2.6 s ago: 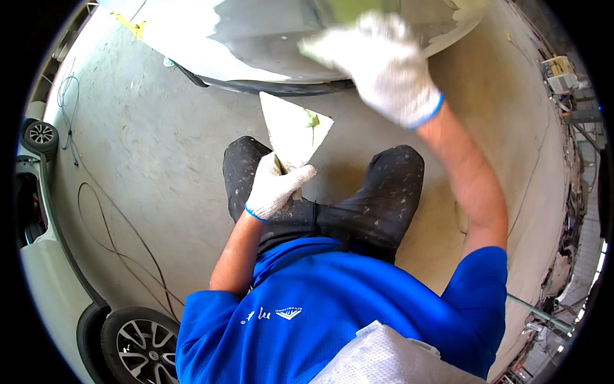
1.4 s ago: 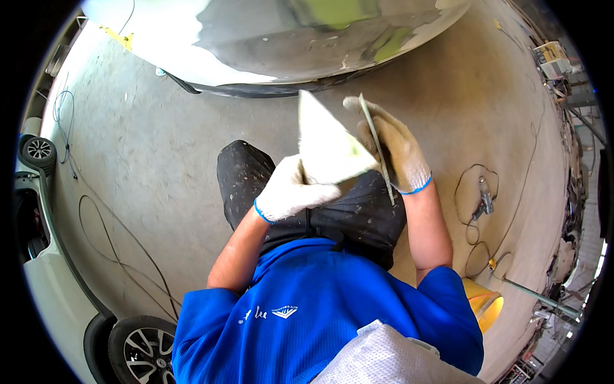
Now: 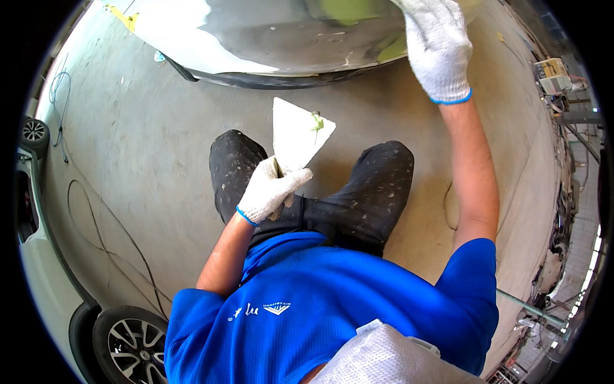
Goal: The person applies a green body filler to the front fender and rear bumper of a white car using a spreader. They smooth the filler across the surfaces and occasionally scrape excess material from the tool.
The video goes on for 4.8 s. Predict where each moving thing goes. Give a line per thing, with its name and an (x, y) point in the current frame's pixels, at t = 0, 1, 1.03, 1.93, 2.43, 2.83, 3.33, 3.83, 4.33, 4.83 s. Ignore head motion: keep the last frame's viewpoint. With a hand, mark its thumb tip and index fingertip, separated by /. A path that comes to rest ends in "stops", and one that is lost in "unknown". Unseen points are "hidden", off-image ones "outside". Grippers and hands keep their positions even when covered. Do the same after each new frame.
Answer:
triangular putty knife: (298, 137) (291, 131) (292, 130) (279, 118) (307, 131) (186, 56) outside outside stops
rectangular filler spreader: (401, 5) (311, 33) (314, 33) (353, 109) (341, 144) (412, 112) (394, 94) (376, 78) hidden hidden
left hand: (307, 172)/(299, 173) (302, 161)/(295, 165) (303, 161)/(295, 164) (296, 151)/(288, 142) (295, 152)/(299, 119) (242, 70)/(226, 84) outside/(206, 8) (202, 2)/(193, 13) stops
right hand: (388, 23)/(371, 2) (336, 56)/(310, 34) (337, 53)/(311, 32) (362, 116)/(352, 104) (359, 123)/(346, 113) (427, 110)/(431, 97) (415, 77)/(416, 66) (395, 77)/(394, 66) unknown

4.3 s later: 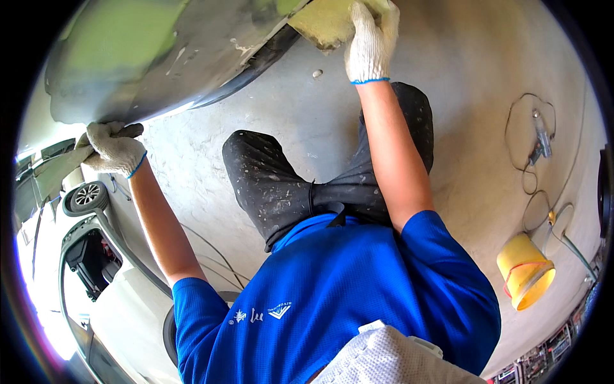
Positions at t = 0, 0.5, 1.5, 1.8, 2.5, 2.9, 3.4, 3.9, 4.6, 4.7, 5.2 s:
triangular putty knife: (61, 167) (61, 172) (68, 175) (72, 177) (73, 176) (70, 179) (70, 183) (66, 179) (67, 174) stops
rectangular filler spreader: hidden hidden hidden (306, 8) (301, 14) outside outside outside outside outside (286, 21)

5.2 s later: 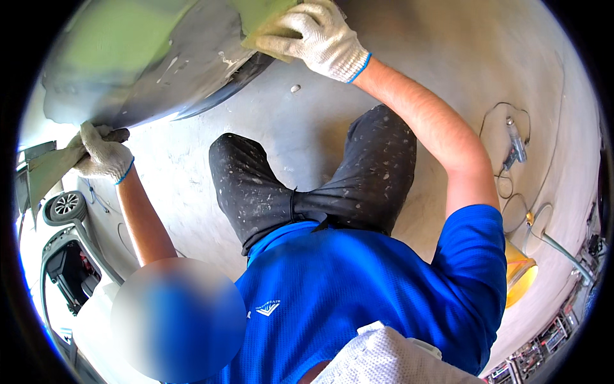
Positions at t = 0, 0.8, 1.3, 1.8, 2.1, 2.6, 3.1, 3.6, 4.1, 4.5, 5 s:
triangular putty knife: (52, 167) (55, 170) (54, 168) (60, 182) (64, 184) (65, 170) (61, 163) (97, 176) (283, 110) (294, 129) (247, 118)
rectangular filler spreader: (278, 31) (272, 7) (267, 11) (280, 13) (275, 30) (315, 58) (392, 45) (410, 62) (330, 116) (361, 96) (301, 117)
left hand: (88, 123)/(94, 128) (89, 127)/(98, 131) (88, 127)/(98, 134) (86, 135)/(97, 142) (86, 139)/(97, 143) (84, 130)/(96, 135) (88, 124)/(96, 127) (127, 129)/(131, 140) (306, 146)/(292, 132) (303, 164)/(294, 153) (269, 152)/(261, 144)
right hand: (287, 43)/(265, 42) (288, 33)/(266, 30) (290, 30)/(268, 29) (297, 22)/(276, 21) (285, 40)/(262, 41) (322, 65)/(302, 58) (404, 46)/(400, 36) (425, 78)/(429, 50) (347, 124)/(332, 110) (377, 105)/(370, 79) (329, 131)/(301, 114)

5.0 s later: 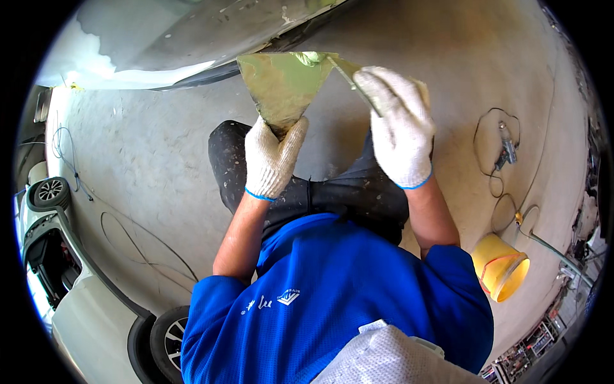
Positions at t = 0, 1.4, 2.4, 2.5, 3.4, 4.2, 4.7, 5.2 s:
triangular putty knife: (283, 87) (297, 95) (326, 45) (326, 45) (326, 40) (323, 41) hidden hidden
rectangular filler spreader: (357, 84) (368, 59) (341, 13) (340, 11) (343, 3) stops
left hand: (303, 123)/(293, 116) (289, 110)/(282, 109) (343, 44)/(334, 30) (342, 45)/(334, 31) (340, 34)/(337, 28) (338, 36)/(335, 29) (338, 30)/(335, 24) (341, 36)/(338, 31)
right hand: (378, 103)/(363, 78) (385, 65)/(370, 57) (339, 43)/(333, 30) (339, 41)/(331, 27) (343, 34)/(330, 20) (344, 35)/(328, 19) (333, 36)/(325, 16) (338, 41)/(328, 20)

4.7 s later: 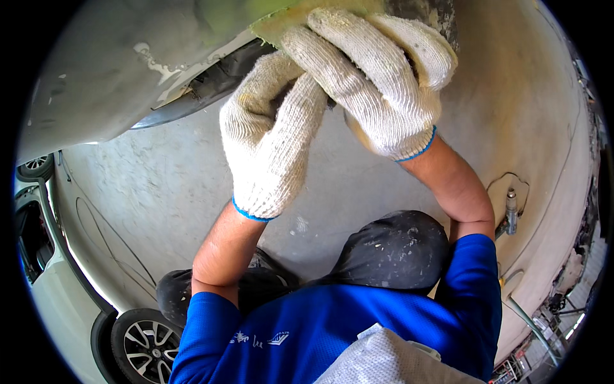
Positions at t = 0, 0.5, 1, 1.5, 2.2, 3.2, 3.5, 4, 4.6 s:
rectangular filler spreader: (345, 14) (348, 20) (342, 27) (336, 26) hidden hidden hidden hidden hidden
left hand: (319, 85)/(320, 65) (323, 101)/(324, 81) (321, 103)/(323, 83) (302, 113)/(305, 73) (311, 84)/(312, 67) (312, 95)/(319, 73) (316, 91)/(322, 65) (326, 98)/(330, 72) (312, 98)/(318, 71)
right hand: (315, 88)/(296, 49) (323, 99)/(302, 58) (340, 92)/(302, 68) (310, 101)/(291, 62) unknown

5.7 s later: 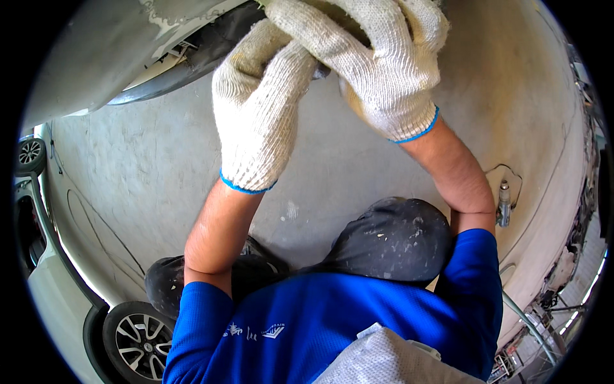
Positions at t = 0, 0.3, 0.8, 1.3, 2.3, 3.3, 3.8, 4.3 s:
left hand: (303, 52)/(312, 28) (304, 54)/(313, 30) (299, 56)/(307, 29) (288, 54)/(302, 29) (295, 52)/(306, 30) (318, 45)/(325, 29) (294, 52)/(302, 33) (284, 53)/(292, 27)

